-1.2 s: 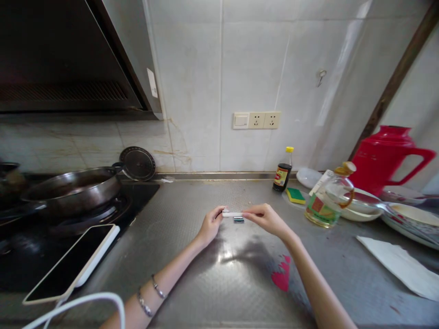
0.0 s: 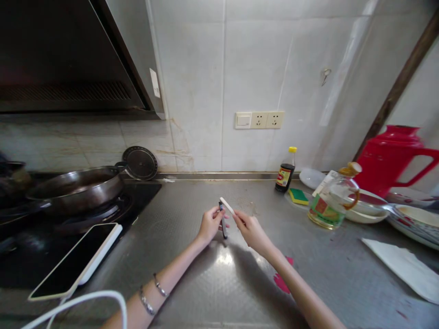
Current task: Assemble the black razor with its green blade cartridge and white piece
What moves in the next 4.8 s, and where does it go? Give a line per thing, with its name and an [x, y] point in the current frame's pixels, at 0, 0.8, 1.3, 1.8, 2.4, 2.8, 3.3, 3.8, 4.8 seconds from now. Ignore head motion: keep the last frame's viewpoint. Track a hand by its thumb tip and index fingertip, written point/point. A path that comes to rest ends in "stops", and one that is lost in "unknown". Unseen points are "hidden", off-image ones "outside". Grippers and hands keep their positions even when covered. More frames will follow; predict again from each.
black and silver razor handle: [223, 223] [225, 224] [223, 221] [224, 223] [226, 224] [227, 224] [228, 226] [226, 225] [212, 208]
white toothbrush-like stick: [236, 217] [242, 219] [237, 218] [238, 218] [245, 224] [243, 233] [244, 229] [242, 232] [251, 219]
left hand: [226, 209]/[226, 210] [228, 210]/[228, 213] [226, 207]/[226, 210] [227, 210]/[228, 212] [230, 212]/[232, 213] [231, 213]/[234, 214] [233, 215]/[235, 216] [233, 215]/[233, 213] [213, 198]/[214, 198]
right hand: [234, 216]/[229, 220] [238, 216]/[233, 221] [235, 216]/[233, 225] [233, 214]/[231, 219] [243, 219]/[235, 220] [241, 225]/[233, 226] [242, 223]/[234, 223] [239, 224]/[232, 225] [249, 220]/[248, 225]

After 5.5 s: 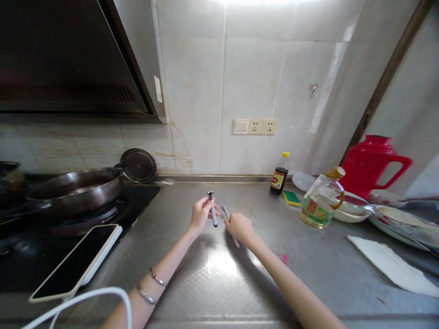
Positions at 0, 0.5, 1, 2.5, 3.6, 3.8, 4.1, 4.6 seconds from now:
black and silver razor handle: [213, 210] [214, 211] [216, 214] [222, 218] [221, 217] [219, 216] [219, 216] [224, 220]
green blade cartridge: hidden hidden hidden [239, 215] [230, 210] [227, 210] [227, 207] [229, 201]
left hand: [215, 200]/[215, 200] [215, 201]/[216, 202] [218, 204]/[219, 204] [225, 209]/[225, 208] [225, 209]/[224, 206] [223, 207]/[222, 205] [223, 206]/[222, 205] [230, 213]/[223, 213]
right hand: [229, 219]/[231, 224] [224, 223]/[226, 225] [230, 213]/[233, 219] [240, 215]/[239, 217] [230, 213]/[227, 211] [232, 212]/[229, 211] [232, 207]/[230, 211] [235, 202]/[233, 208]

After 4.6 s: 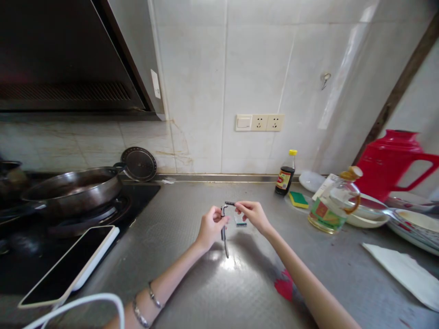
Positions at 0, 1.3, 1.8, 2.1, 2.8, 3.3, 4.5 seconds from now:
green blade cartridge: [230, 204] [226, 208] [226, 207] [226, 206] [226, 208] [226, 208] [219, 200]
left hand: [230, 217]/[223, 217] [234, 222]/[224, 222] [234, 221]/[224, 223] [234, 222]/[224, 223] [234, 223]/[224, 224] [235, 222]/[224, 226] [224, 209]/[225, 212]

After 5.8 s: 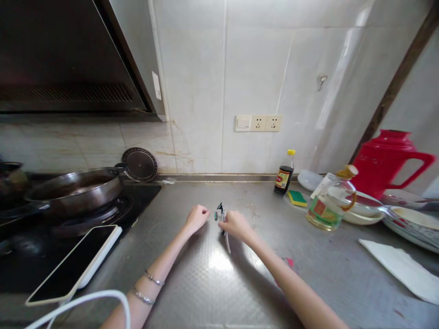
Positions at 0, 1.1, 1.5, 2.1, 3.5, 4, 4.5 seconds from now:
green blade cartridge: [216, 216] [214, 215] [206, 211] [204, 206] [226, 214] [228, 214] [231, 216]
left hand: [209, 212]/[208, 219] [215, 218]/[213, 217] [203, 215]/[205, 217] [200, 210]/[202, 211] [223, 216]/[224, 217] stops
right hand: [223, 223]/[226, 226] [220, 222]/[223, 224] [219, 224]/[222, 224] [217, 224]/[220, 225] [229, 215]/[226, 213] [230, 215]/[229, 214] [232, 213]/[233, 217]

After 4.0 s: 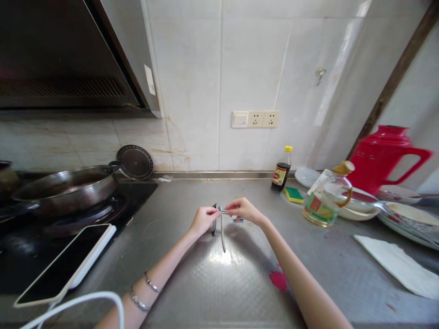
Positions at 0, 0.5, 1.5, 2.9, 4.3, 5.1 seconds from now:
green blade cartridge: [224, 212] [227, 214] [238, 214] stops
left hand: [220, 212]/[222, 214] [222, 214]/[223, 213] [240, 222]/[236, 198] [239, 222]/[236, 204] [198, 211]/[197, 205] [196, 211]/[197, 206]
right hand: [226, 213]/[224, 212] [228, 211]/[229, 214] [240, 212]/[238, 213] [238, 212]/[239, 214] [254, 204]/[252, 207] [255, 207]/[251, 207]

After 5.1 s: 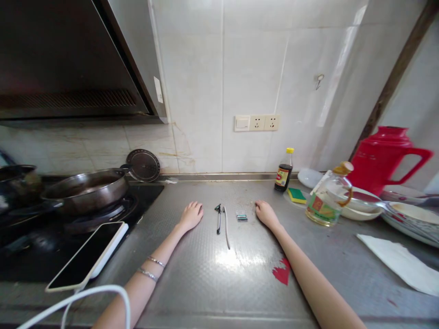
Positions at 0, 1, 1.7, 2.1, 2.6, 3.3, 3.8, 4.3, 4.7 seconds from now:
black and silver razor handle: [219, 221] [219, 218] [227, 211] [234, 211] [272, 222] [279, 221] [285, 218] stops
white toothbrush-like stick: [226, 228] [226, 228] [226, 228] [226, 228] [229, 227] [232, 220] [262, 220] [294, 224] [292, 224]
green blade cartridge: [217, 207] [217, 207] [227, 196] [232, 193] [267, 208] [270, 207] stops
left hand: [202, 210]/[202, 205] [219, 225]/[215, 228] [226, 221]/[224, 221] [234, 222]/[229, 220] [228, 227]/[224, 230] [229, 221]/[227, 225] [258, 227]/[255, 226] [246, 222]/[245, 208] [240, 222]/[240, 203]
right hand: [258, 206]/[254, 207] [258, 206]/[253, 205] [226, 207]/[230, 218] [234, 207]/[236, 216] [269, 217]/[275, 226] [272, 212]/[278, 221] [254, 216]/[259, 228] [287, 216]/[294, 223] [286, 219]/[293, 224]

